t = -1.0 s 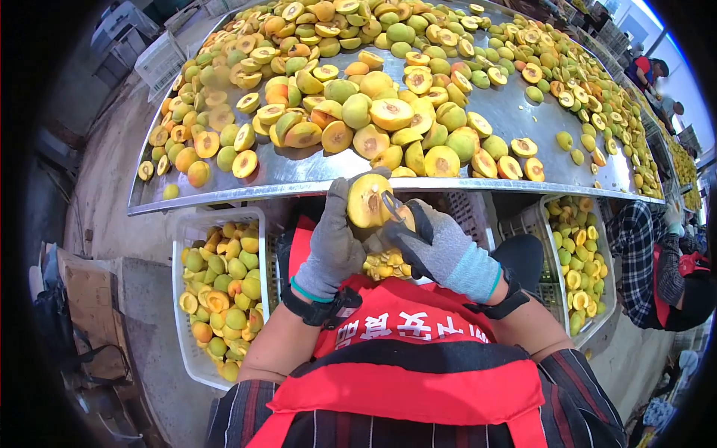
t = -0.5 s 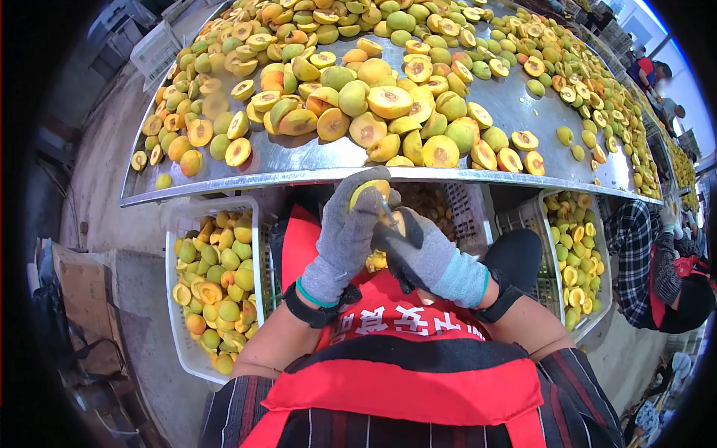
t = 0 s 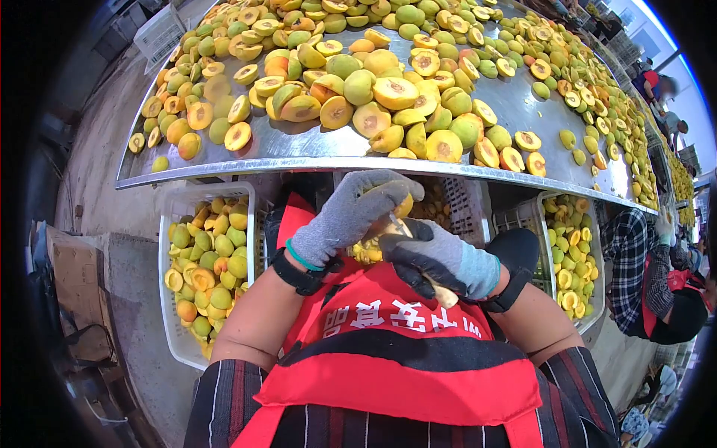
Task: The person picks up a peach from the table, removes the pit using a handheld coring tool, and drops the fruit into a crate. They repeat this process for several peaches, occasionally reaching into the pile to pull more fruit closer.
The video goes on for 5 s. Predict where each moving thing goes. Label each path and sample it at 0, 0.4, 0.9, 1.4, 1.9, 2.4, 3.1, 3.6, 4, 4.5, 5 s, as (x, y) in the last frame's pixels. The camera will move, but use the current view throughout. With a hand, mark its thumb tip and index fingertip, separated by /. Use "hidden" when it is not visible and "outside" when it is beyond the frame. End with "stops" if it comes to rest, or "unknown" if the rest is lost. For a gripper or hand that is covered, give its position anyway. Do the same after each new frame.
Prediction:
yellow-green peach half: (394, 204) (406, 182) hidden hidden hidden hidden hidden hidden hidden hidden hidden
coring tool with wooden handle: (412, 249) (451, 229) (454, 235) (438, 155) (422, 120) stops
left hand: (400, 187)/(414, 195) (388, 163)/(411, 164) (210, 230)/(192, 217) (252, 140)/(241, 134) (254, 133)/(243, 134) (256, 133)/(245, 134) stops
right hand: (388, 247)/(386, 256) (451, 204)/(440, 224) (454, 204)/(441, 220) (420, 150)/(423, 154) (406, 124)/(416, 119) stops

